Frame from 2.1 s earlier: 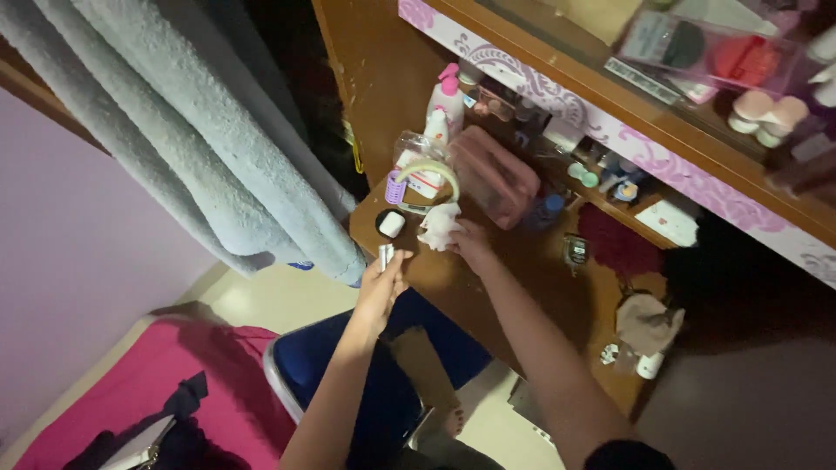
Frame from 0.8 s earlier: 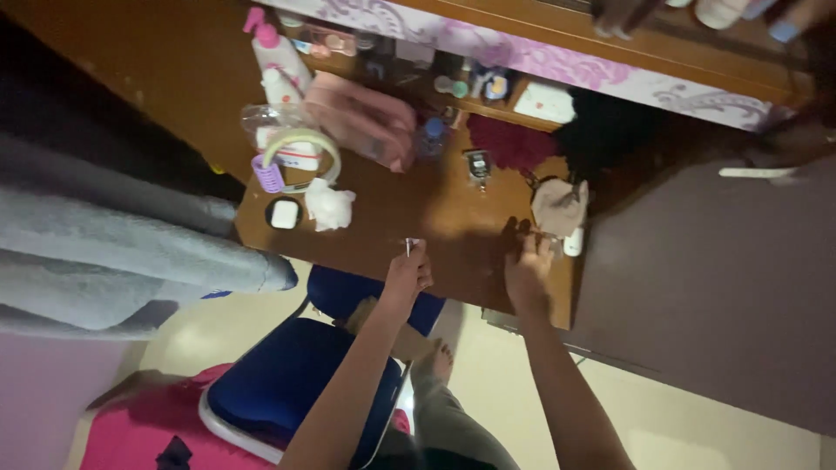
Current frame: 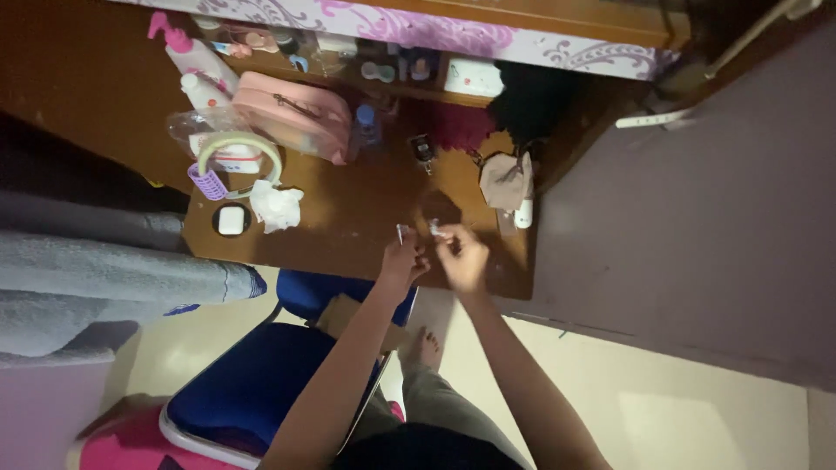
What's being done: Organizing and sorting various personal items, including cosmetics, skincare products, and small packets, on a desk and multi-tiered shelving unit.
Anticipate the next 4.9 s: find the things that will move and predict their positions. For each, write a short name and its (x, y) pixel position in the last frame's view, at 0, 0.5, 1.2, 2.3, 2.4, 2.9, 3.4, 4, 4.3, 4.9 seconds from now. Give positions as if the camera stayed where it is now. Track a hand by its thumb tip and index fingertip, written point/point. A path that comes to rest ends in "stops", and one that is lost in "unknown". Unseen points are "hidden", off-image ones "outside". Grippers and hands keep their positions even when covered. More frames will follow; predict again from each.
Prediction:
long silver foil sachet: (402, 234) (417, 238) (387, 246) (345, 225) (344, 224) (347, 231) (350, 238) (404, 178) (445, 193) (519, 331)
small white torn wrapper: (436, 230) (435, 255) hidden hidden hidden hidden hidden (416, 214) (458, 256) (544, 364)
thin pale stick: hidden (472, 227) (456, 215) hidden hidden outside outside (555, 5) stops
left hand: (411, 228)/(419, 239) (430, 230)/(436, 242) (400, 245)/(403, 255) (358, 216)/(353, 235) (356, 215)/(352, 235) (359, 221)/(357, 239) (361, 230)/(365, 242) (415, 163)/(419, 193) (472, 180)/(463, 220) (518, 267)/(547, 304)
right hand: (441, 242)/(439, 234) (439, 253)/(435, 240) (465, 226)/(461, 225) (421, 145)/(419, 145) (449, 126)/(442, 119) (582, 15)/(573, 16) (580, 14)/outside (487, 109)/(480, 91) (454, 254)/(454, 179) (519, 336)/(543, 328)

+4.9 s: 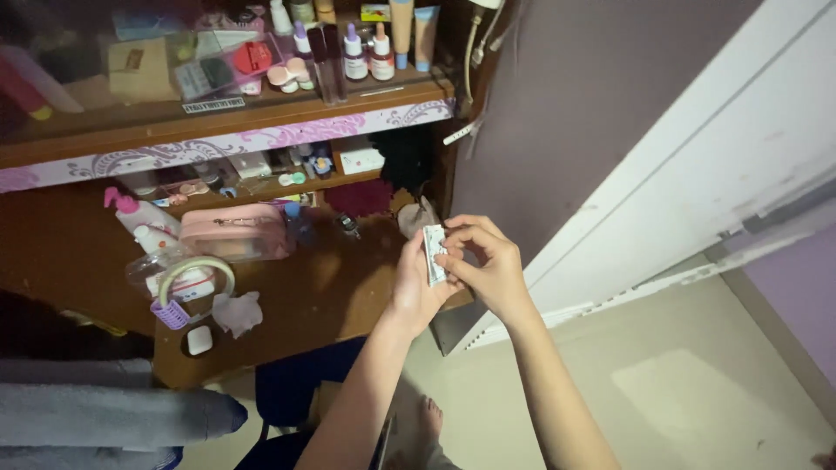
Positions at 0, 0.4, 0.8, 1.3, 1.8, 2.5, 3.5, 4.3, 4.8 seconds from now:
long silver foil sachet: (434, 255) (428, 265) (413, 274) (432, 284) (442, 265) (441, 274) stops
small white torn wrapper: (443, 248) (438, 251) (425, 283) (437, 291) (447, 261) (447, 261) (448, 268) stops
left hand: (420, 224)/(449, 241) (428, 258)/(442, 265) (421, 268)/(429, 258) (415, 303)/(413, 297) (412, 295)/(413, 294) (419, 301)/(421, 298) (408, 357)/(410, 342) (419, 359)/(415, 346) (420, 360)/(413, 351)
right hand: (437, 260)/(447, 248) (436, 276)/(433, 264) (425, 296)/(429, 268) (444, 296)/(438, 290) (442, 277)/(440, 269) (440, 290)/(437, 272) (435, 331)/(424, 308) (433, 350)/(417, 320) (425, 352)/(417, 345)

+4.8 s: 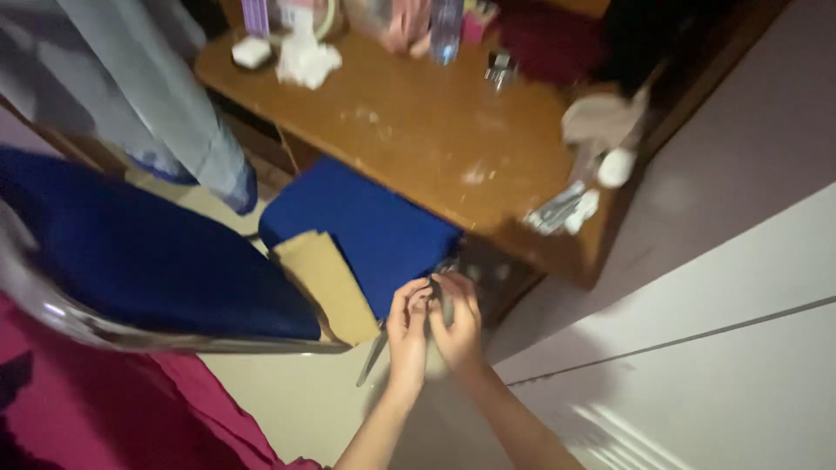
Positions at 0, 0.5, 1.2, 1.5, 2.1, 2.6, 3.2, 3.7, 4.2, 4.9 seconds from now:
small white cushion: hidden hidden hidden (467, 285) (467, 285) (467, 285) (464, 289) (401, 317) (404, 327) (400, 327)
tiny white scrap: hidden hidden hidden hidden (418, 291) (418, 291) (418, 291) (418, 291) (418, 291) (412, 319)
left hand: (419, 297)/(424, 284) (427, 319)/(425, 302) (430, 321)/(432, 302) (424, 325)/(423, 305) (417, 316)/(417, 305) (416, 322)/(415, 308) (410, 325)/(407, 314) (398, 309)/(393, 312) (407, 318)/(397, 318) (401, 318)/(395, 322)
right hand: (436, 298)/(435, 278) (429, 314)/(443, 290) (441, 314)/(460, 291) (429, 314)/(442, 290) (431, 318)/(442, 308) (437, 311)/(450, 293) (450, 298)/(453, 299) (414, 301)/(411, 308) (410, 305)/(415, 293) (405, 310)/(412, 304)

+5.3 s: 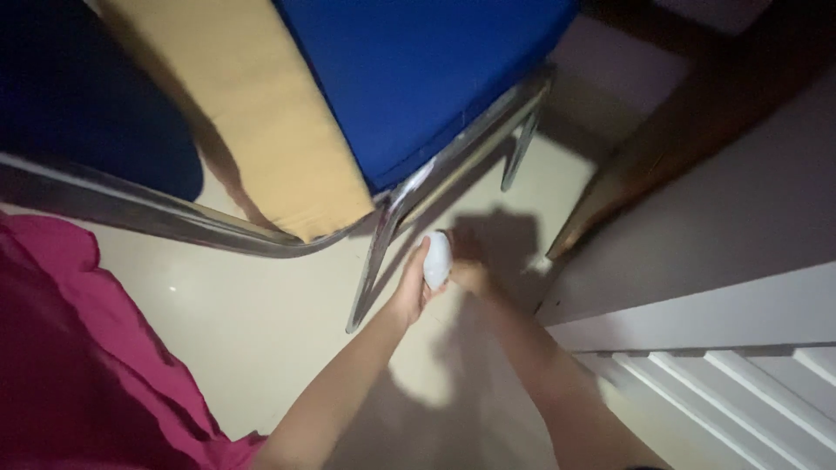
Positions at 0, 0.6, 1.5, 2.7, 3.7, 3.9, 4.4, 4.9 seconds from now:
small white cushion: (436, 260) (485, 243) outside outside outside outside hidden hidden
left hand: (430, 237)/(437, 248) (475, 235)/(496, 228) outside outside outside outside unknown
right hand: (445, 266)/(453, 264) (488, 223)/(483, 205) unknown

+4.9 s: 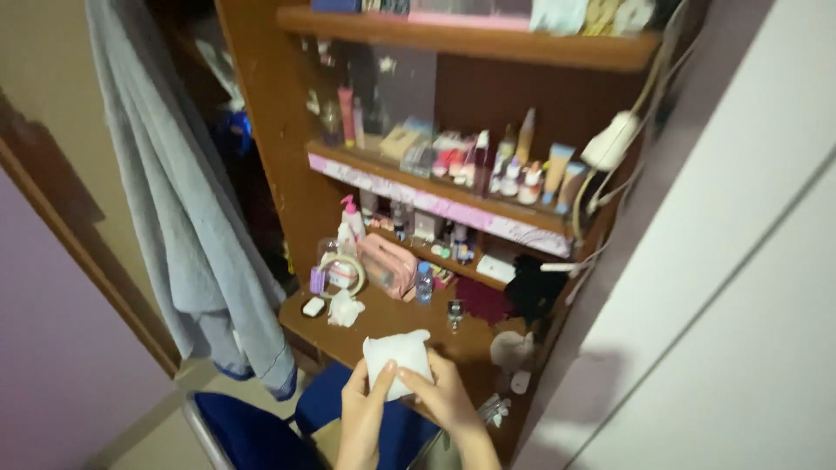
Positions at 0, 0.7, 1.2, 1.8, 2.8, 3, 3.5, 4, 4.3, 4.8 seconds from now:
small white cushion: (397, 363) (388, 356) (460, 300) (474, 342) (474, 316) stops
clear plastic packet: hidden hidden (426, 323) (416, 314) (427, 318) (440, 340) (482, 400) (492, 405) (489, 402) (486, 396)
left hand: (390, 362)/(390, 351) (351, 341)/(381, 338) (415, 299)/(424, 287) (409, 293)/(410, 276) (417, 299)/(417, 288) (424, 312)/(427, 299) (454, 390)/(461, 375) (464, 416)/(468, 401) (462, 404)/(467, 392) (464, 389)/(471, 392)
right hand: (399, 365)/(396, 362) (386, 352)/(394, 348) (465, 306)/(481, 307) (485, 342)/(496, 348) (478, 332)/(496, 340) (460, 324)/(463, 328) (478, 397)/(490, 380) (488, 410)/(491, 398) (481, 403)/(488, 388) (471, 395)/(480, 376)

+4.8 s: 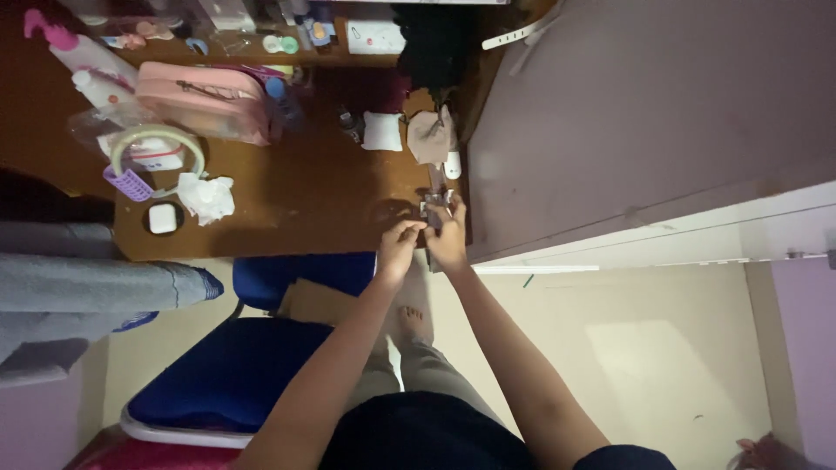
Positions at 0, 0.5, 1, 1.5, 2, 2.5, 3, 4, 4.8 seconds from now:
short green pencil: (528, 279) (528, 279) (528, 279) (528, 279) (528, 279) (528, 279) (528, 279) (558, 305) (767, 364)
left hand: (417, 224)/(424, 220) (421, 216)/(420, 214) (429, 230)/(434, 264) (523, 314)/(524, 320) (549, 328)/(547, 327) (539, 300)/(540, 300) (523, 287)/(516, 282) (560, 312)/(554, 307) (757, 374)/(756, 369)
right hand: (428, 227)/(428, 205) (435, 224)/(428, 205) (443, 248)/(437, 251) (539, 328)/(532, 325) (569, 339)/(572, 335) (539, 307)/(543, 307) (526, 293)/(530, 292) (554, 311)/(551, 310) (746, 385)/(737, 382)

